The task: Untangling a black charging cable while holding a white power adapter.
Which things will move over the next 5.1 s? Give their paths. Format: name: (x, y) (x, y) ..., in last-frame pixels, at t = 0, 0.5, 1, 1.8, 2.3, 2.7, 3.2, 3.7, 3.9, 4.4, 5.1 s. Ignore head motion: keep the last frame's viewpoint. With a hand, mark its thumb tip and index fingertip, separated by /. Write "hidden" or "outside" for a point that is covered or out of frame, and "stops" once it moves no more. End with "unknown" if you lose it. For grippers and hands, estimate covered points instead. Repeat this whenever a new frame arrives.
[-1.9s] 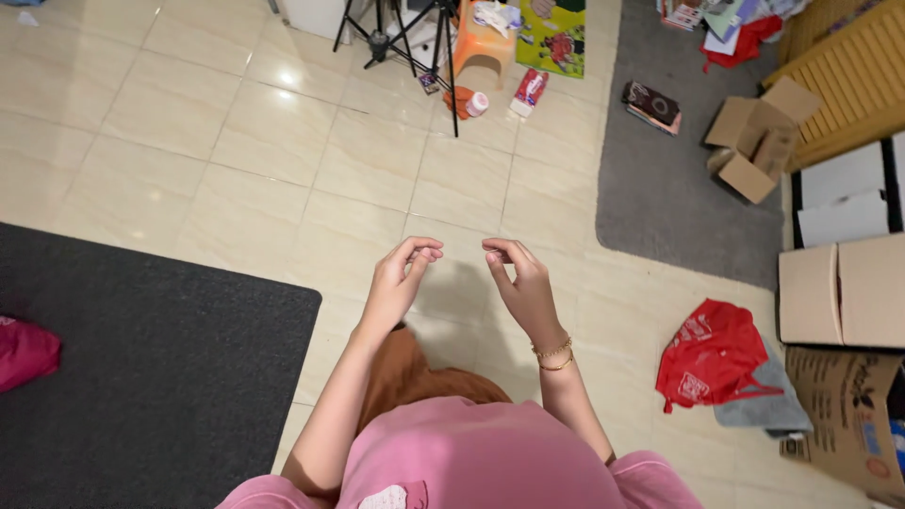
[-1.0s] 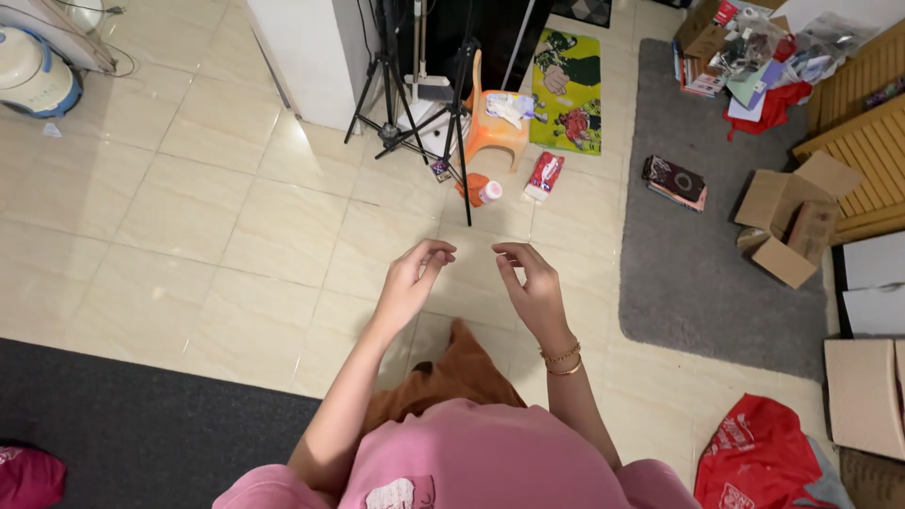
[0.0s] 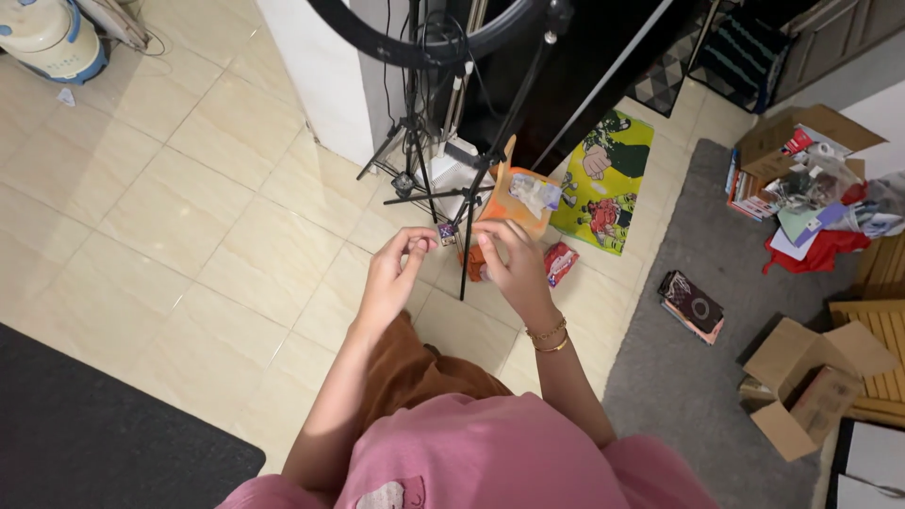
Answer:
black charging cable: (444, 42) (435, 26) (435, 12) (534, 21) (577, 114) (589, 166) (495, 212) (374, 311) (350, 360) (304, 455) (314, 429)
left hand: (423, 242)/(432, 236) (403, 118)/(412, 116) (393, 91)/(405, 92) (406, 108)/(416, 107) (490, 140)/(477, 88) (531, 182)/(529, 152) (479, 227)/(475, 205) (370, 305)/(364, 298) (340, 351)/(339, 342) (285, 443)/(288, 431) (293, 427)/(296, 421)
right hand: (481, 237)/(478, 227) (442, 83)/(448, 61) (435, 46)/(443, 36) (544, 52)/(550, 46) (593, 137)/(598, 130) (612, 193)/(618, 187) (506, 219)/(504, 212) (401, 293)/(395, 292) (369, 316)/(347, 304) (315, 402)/(307, 400) (333, 351)/(329, 352)

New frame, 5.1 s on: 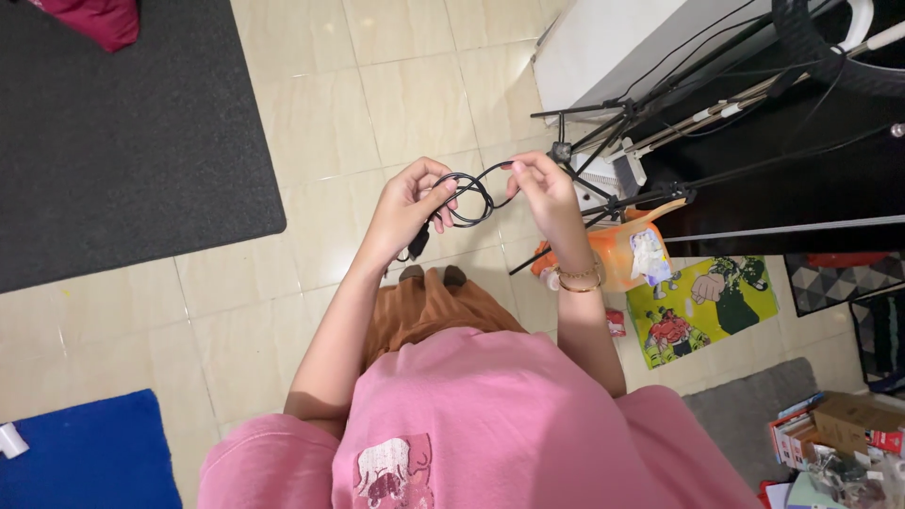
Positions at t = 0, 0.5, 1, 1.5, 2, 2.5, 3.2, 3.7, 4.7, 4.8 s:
black charging cable: (468, 198) (481, 196) (479, 183) (483, 181) (491, 193) (486, 201) (480, 199) (473, 202) (471, 190) (473, 189)
left hand: (452, 183)/(452, 184) (469, 179)/(469, 181) (451, 170)/(453, 172) (448, 170)/(451, 168) (470, 182)/(471, 178) (490, 205)/(482, 191) (487, 201)/(488, 183) (474, 189)/(476, 194) (446, 166)/(460, 164) (453, 165)/(466, 163)
right hand: (517, 167)/(508, 167) (498, 181)/(499, 179) (556, 142)/(548, 149) (581, 139)/(567, 153) (561, 141)/(546, 152) (559, 138)/(544, 149) (529, 153)/(521, 155) (502, 181)/(506, 181) (512, 166)/(511, 147) (501, 178)/(499, 163)

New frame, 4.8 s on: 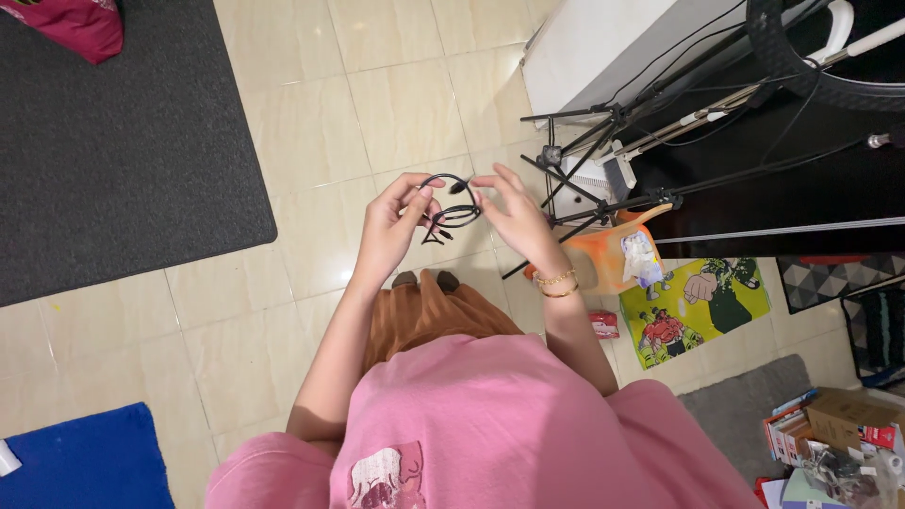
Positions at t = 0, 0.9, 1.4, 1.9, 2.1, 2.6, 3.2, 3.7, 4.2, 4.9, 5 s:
black charging cable: (451, 209) (451, 207) (440, 191) (449, 162) (439, 173) (441, 193) (458, 196) (455, 211) (456, 189) (471, 208) (470, 204)
left hand: (429, 189)/(442, 185) (425, 195)/(422, 191) (398, 177)/(398, 183) (389, 172)/(392, 177) (423, 185)/(427, 186) (425, 189)/(433, 159) (433, 188)/(443, 177) (447, 189)/(465, 183) (396, 174)/(406, 171) (429, 195)/(436, 204) (411, 184)/(419, 193)
right hand: (480, 196)/(479, 181) (511, 178)/(499, 185) (542, 169)/(528, 176) (533, 175)/(527, 181) (501, 192)/(498, 190) (491, 188)/(480, 192) (482, 190)/(473, 176) (469, 194)/(464, 194) (512, 169)/(509, 179) (537, 162)/(530, 175) (543, 160)/(535, 173)

